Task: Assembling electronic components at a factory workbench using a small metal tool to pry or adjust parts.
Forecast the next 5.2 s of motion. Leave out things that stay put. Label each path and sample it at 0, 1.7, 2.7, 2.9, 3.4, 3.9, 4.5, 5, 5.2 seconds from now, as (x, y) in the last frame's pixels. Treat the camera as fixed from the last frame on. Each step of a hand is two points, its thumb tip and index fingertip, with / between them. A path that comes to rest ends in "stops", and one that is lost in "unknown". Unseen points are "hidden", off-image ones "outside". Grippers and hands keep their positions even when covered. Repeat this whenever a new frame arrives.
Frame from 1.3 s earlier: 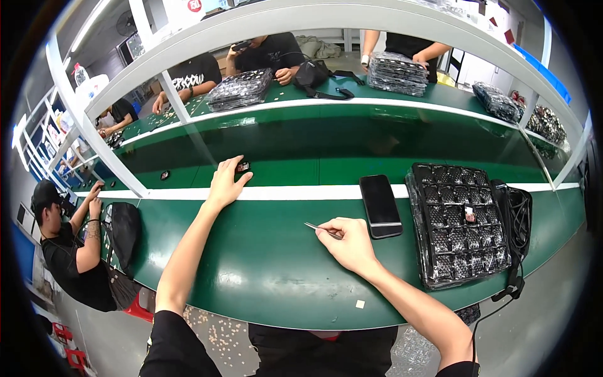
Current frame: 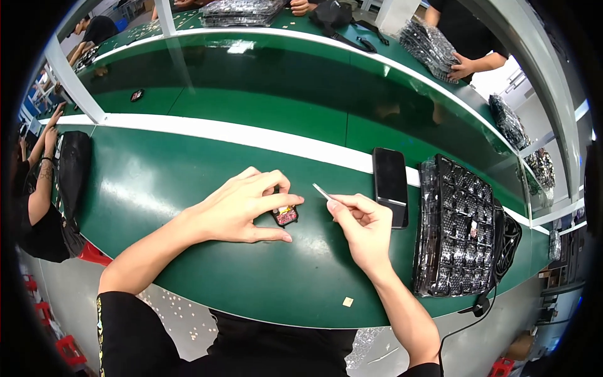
metal tweezers: (330, 198) (321, 225) (319, 223) (319, 224) (320, 227) (319, 228) (330, 213) (312, 206) (313, 205)
black watch case with red circuit board: (285, 214) (289, 218) (289, 215) (286, 218) (285, 221) (284, 222) (285, 221) (316, 181) (459, 198)
left hand: (284, 242)/(301, 204) (278, 236)/(295, 206) (281, 232)/(293, 204) (273, 234)/(291, 205) (273, 235)/(290, 209) (274, 237)/(289, 214) (274, 239)/(293, 210) (309, 207)/(315, 162) (440, 211)/(448, 180)
right hand: (330, 206)/(328, 197) (317, 224)/(315, 218) (316, 224)/(314, 213) (316, 225)/(314, 216) (315, 227)/(312, 221) (315, 228)/(310, 222) (325, 213)/(323, 205) (311, 209)/(308, 203) (315, 211)/(309, 206)

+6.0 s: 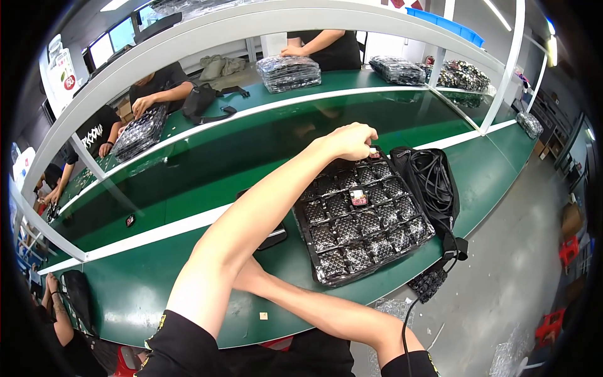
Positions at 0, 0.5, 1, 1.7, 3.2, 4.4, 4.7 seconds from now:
metal tweezers: (214, 261) (216, 262) (217, 257) (219, 252) (219, 273) stops
black watch case with red circuit board: (130, 221) (130, 221) (130, 222) (180, 270) (186, 275) (186, 280) (188, 281)
left hand: (364, 149)/(373, 138) (203, 172)/(205, 165) (141, 223)/(140, 212) (198, 286)/(194, 262) (203, 292)/(198, 268) (198, 297)/(199, 273) (199, 297)/(197, 276)
right hand: (201, 267)/(207, 251) (212, 264)/(211, 259) (214, 260)/(212, 255) (221, 256)/(219, 251) (220, 276)/(213, 268) (219, 277)/(213, 273) (218, 278)/(213, 274)

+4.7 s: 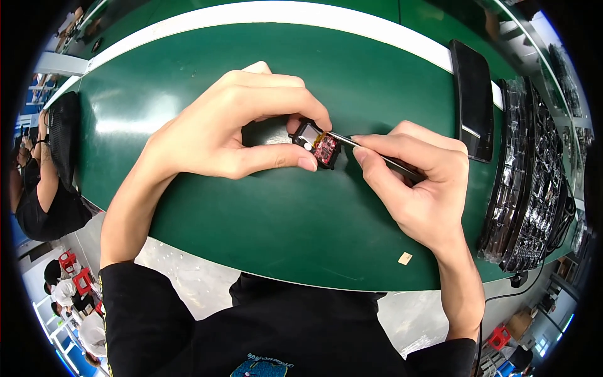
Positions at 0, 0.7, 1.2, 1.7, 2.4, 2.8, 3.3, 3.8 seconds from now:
metal tweezers: (375, 154) (375, 156) (389, 122) hidden hidden hidden (381, 99) (396, 95)
black watch case with red circuit board: (317, 144) (314, 144) (311, 144) (481, 151) (563, 178) (574, 192) (572, 199) (572, 199)
left hand: (301, 170)/(321, 127) (295, 171)/(316, 127) (295, 164)/(311, 123) (429, 175)/(449, 88) (546, 167)/(553, 162) (555, 172)/(566, 175) outside (148, 22)/(144, 12)
right hand: (366, 154)/(362, 141) (371, 153)/(367, 142) (380, 118)/(378, 101) (360, 87)/(359, 74) (356, 87)/(357, 79) (357, 80)/(361, 93) (376, 101)/(374, 90) (397, 98)/(394, 93)

